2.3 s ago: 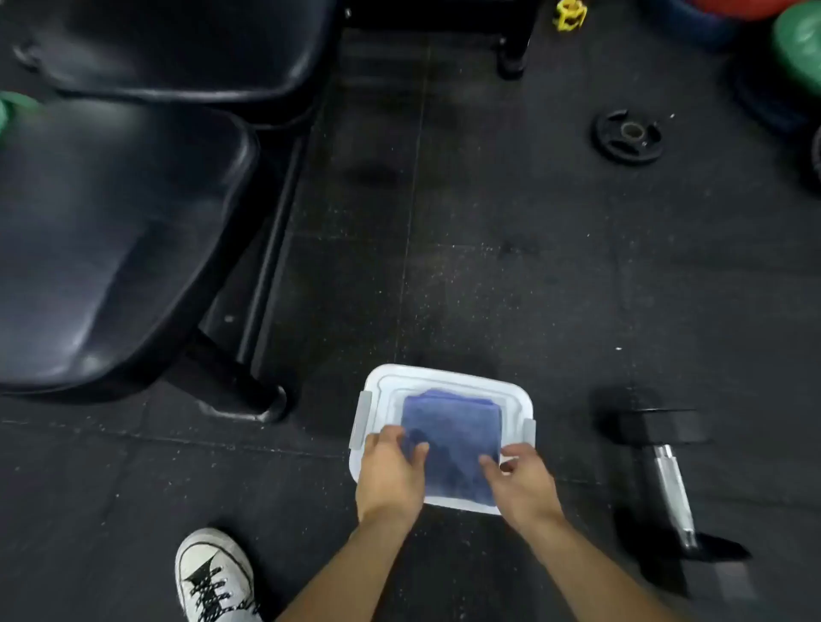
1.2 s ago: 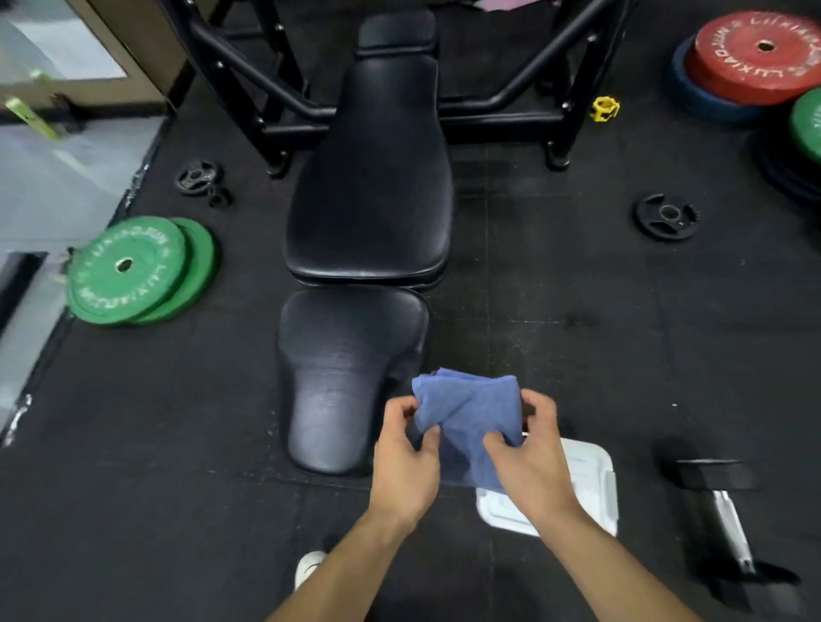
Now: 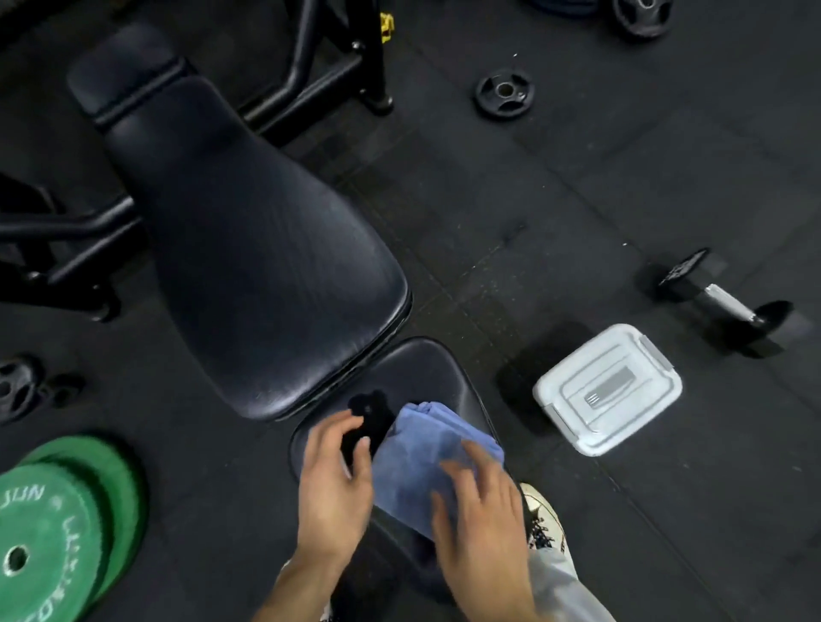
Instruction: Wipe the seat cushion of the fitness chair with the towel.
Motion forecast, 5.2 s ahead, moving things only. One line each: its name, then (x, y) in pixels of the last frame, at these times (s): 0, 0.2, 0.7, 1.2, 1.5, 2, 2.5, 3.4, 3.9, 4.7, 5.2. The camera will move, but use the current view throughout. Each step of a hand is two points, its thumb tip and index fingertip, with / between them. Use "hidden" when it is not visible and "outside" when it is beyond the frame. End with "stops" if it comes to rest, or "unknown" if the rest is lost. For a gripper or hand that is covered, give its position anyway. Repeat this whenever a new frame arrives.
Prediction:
blue folded towel: (432, 467) (426, 467) (429, 472) (436, 410) (429, 386) (341, 460) (443, 412) (401, 457) (479, 464) (452, 569) (319, 470)
left hand: (363, 441)/(363, 420) (317, 431)/(316, 408) (318, 440)/(316, 407) (320, 440)/(318, 407) (320, 439)/(319, 408) (293, 420)/(302, 428) (267, 394)/(289, 357) (360, 409)/(388, 374) (361, 404)/(387, 377) (360, 399)/(391, 377) (349, 387)/(389, 375)
right hand: (438, 497)/(446, 466) (391, 476)/(417, 428) (392, 462)/(427, 423) (399, 389)/(432, 354) (396, 362)/(424, 335) (287, 466)/(310, 420) (416, 384)/(453, 356) (369, 427)/(413, 403) (457, 431)/(493, 416) (445, 555)/(485, 602) (318, 447)/(338, 500)

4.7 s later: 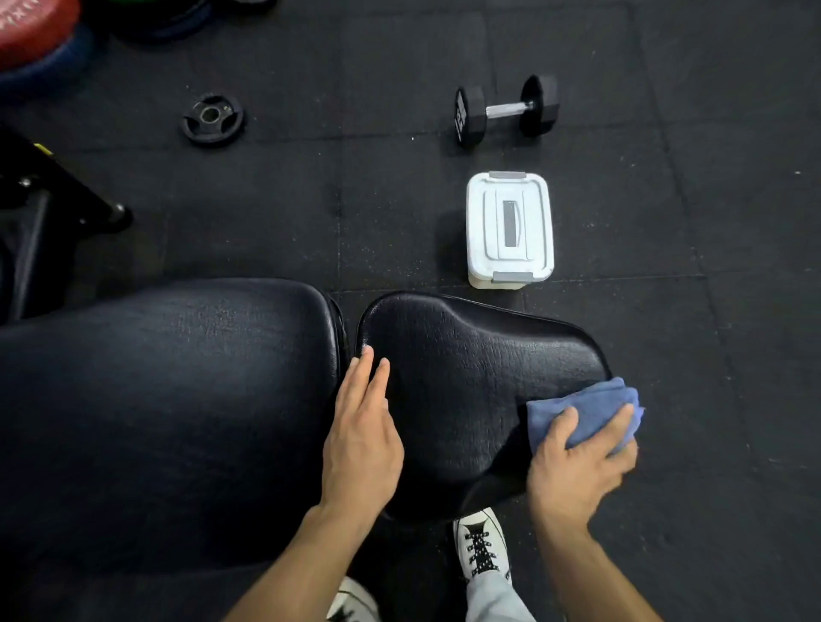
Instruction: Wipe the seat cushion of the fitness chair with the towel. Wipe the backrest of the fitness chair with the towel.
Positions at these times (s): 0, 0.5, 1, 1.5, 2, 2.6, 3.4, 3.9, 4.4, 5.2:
blue folded towel: (584, 418) (419, 491) (545, 433) (478, 326) (394, 327) (445, 444) (422, 420) (258, 434) (274, 335) (285, 462)
left hand: (382, 400)/(383, 356) (362, 405)/(380, 357) (342, 392)/(356, 355) (341, 392)/(356, 355) (319, 368)/(338, 347) (318, 382)/(337, 390) (214, 408)/(210, 366) (193, 425)/(188, 369) (192, 434)/(190, 379) (172, 430)/(180, 373)
right hand: (570, 412)/(623, 409) (397, 476)/(459, 492) (522, 415)/(571, 404) (444, 302)/(453, 290) (337, 349)/(353, 338) (412, 497)/(395, 434) (391, 426)/(388, 385) (223, 453)/(240, 398) (233, 344)/(257, 302) (247, 469)/(289, 422)

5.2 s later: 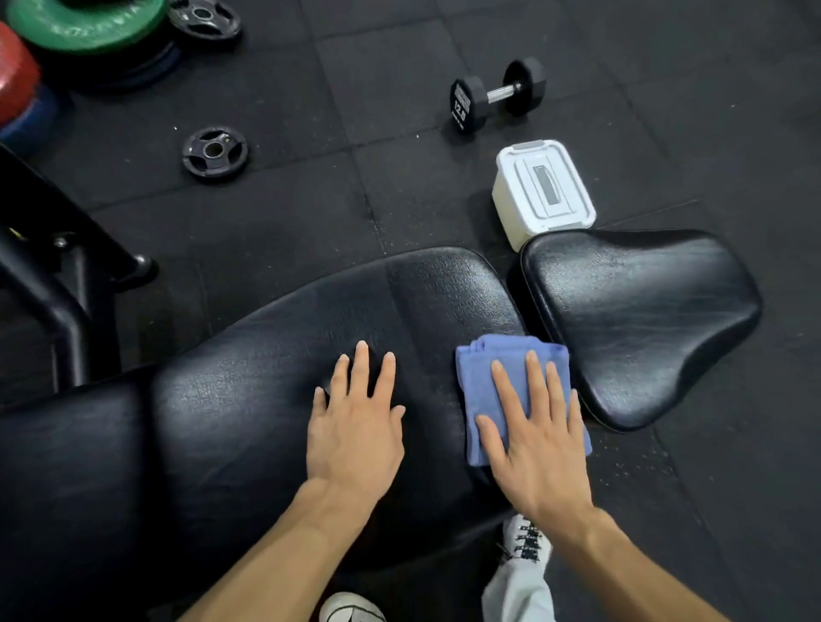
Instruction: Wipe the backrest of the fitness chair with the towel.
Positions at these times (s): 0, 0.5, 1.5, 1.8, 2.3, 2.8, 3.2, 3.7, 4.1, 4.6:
blue folded towel: (520, 399) (491, 437) (385, 345) (400, 477) (379, 479) (309, 301) (304, 355) (317, 519) (250, 397) (223, 392)
left hand: (399, 402)/(387, 347) (398, 406)/(384, 351) (280, 434)/(258, 386) (280, 436)/(256, 386) (273, 443)/(253, 394) (276, 448)/(256, 396) (236, 465)/(223, 409) (154, 496)/(130, 448) (152, 496)/(129, 446) (148, 498)/(130, 445)
right hand: (485, 417)/(502, 366) (446, 465)/(450, 407) (345, 384)/(344, 332) (359, 529)/(357, 462) (336, 500)/(333, 444) (261, 315)/(268, 283) (268, 396)/(262, 350) (274, 566)/(265, 508) (207, 433)/(201, 388) (185, 432)/(180, 387)

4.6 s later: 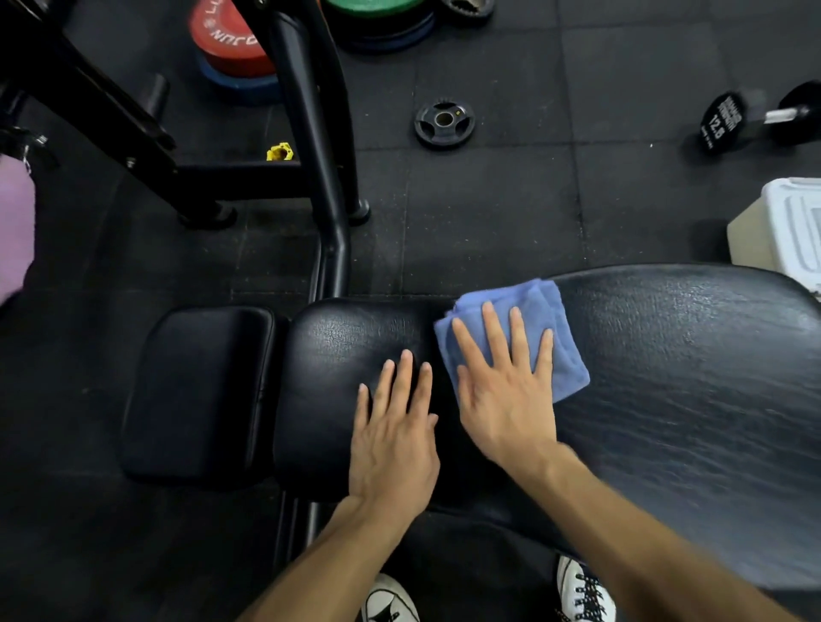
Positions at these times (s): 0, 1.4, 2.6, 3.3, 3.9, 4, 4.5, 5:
blue folded towel: (511, 346) (400, 327) (323, 329) (284, 365) (319, 303) (323, 302) (461, 287) (533, 274)
left hand: (430, 416)/(422, 365) (336, 414)/(314, 369) (249, 428)/(260, 393) (258, 409)/(271, 379) (299, 360)/(286, 326) (309, 352)/(298, 321) (372, 341)/(347, 309) (527, 338)/(506, 296)
right hand: (469, 370)/(467, 329) (361, 352)/(365, 299) (289, 363)/(286, 326) (305, 396)/(279, 364) (288, 307)/(300, 309) (295, 308)/(306, 308) (448, 288)/(458, 300) (512, 282)/(520, 289)

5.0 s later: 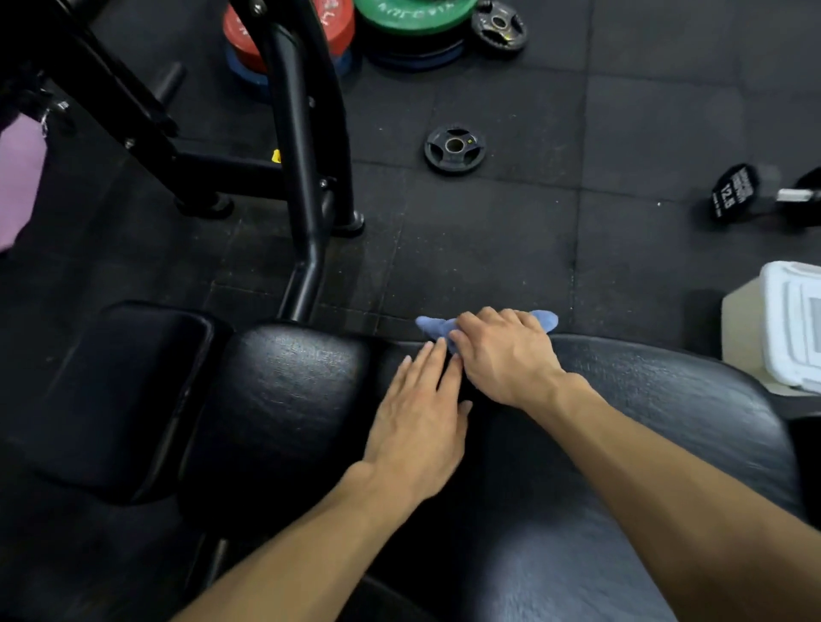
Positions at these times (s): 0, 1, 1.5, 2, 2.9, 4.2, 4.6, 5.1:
blue folded towel: (485, 328) (674, 357) (744, 380) (782, 444) outside outside outside outside
left hand: (462, 398)/(450, 348) (664, 435)/(647, 381) (660, 441)/(648, 390) (665, 448)/(650, 386) outside/(734, 553) outside outside outside
right hand: (460, 334)/(472, 341) (667, 337)/(660, 349) (757, 386)/(758, 374) (780, 502)/(796, 456) outside outside outside outside

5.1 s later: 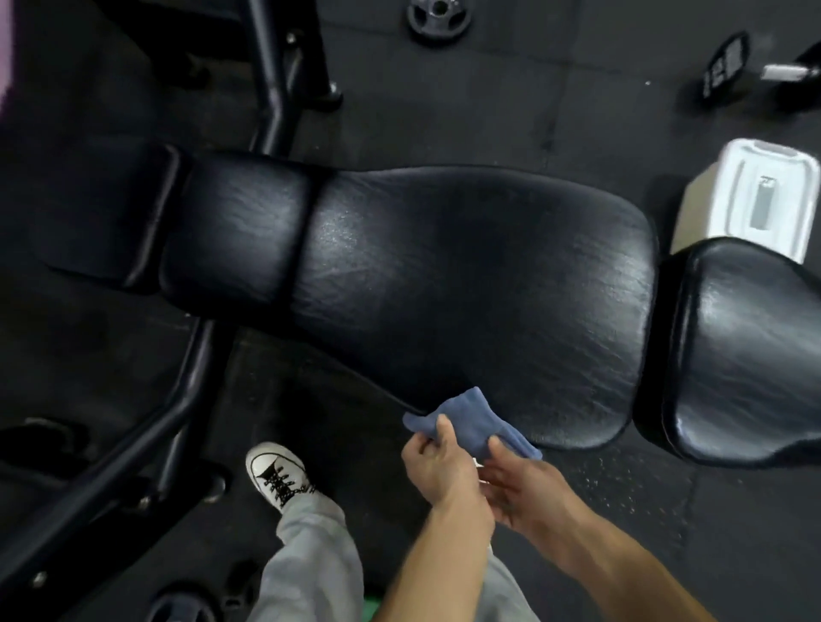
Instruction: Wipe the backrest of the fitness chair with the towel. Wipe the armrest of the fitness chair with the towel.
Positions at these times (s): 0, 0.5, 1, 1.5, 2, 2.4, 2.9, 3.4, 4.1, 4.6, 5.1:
blue folded towel: (471, 426) (423, 405) (350, 360) (308, 339) (242, 315) (218, 308) (164, 315) (101, 241) (114, 199) (144, 163) hidden
left hand: (443, 418)/(442, 422) (381, 390)/(382, 401) (318, 343)/(312, 355) (294, 323)/(256, 334) (214, 304)/(195, 316) (174, 294)/(185, 300) (120, 301)/(143, 305) (126, 235)/(118, 213) (154, 190)/(139, 156) (183, 144)/(180, 129) unknown
right hand: (488, 443)/(471, 463) (438, 447)/(418, 462) (364, 405)/(349, 419) (392, 356)/(384, 309) (369, 340)/(369, 299) (279, 309)/(282, 262) (286, 308)/(289, 264) (277, 299)/(290, 264) (261, 292)/(283, 256) (262, 286)/(286, 250) unknown

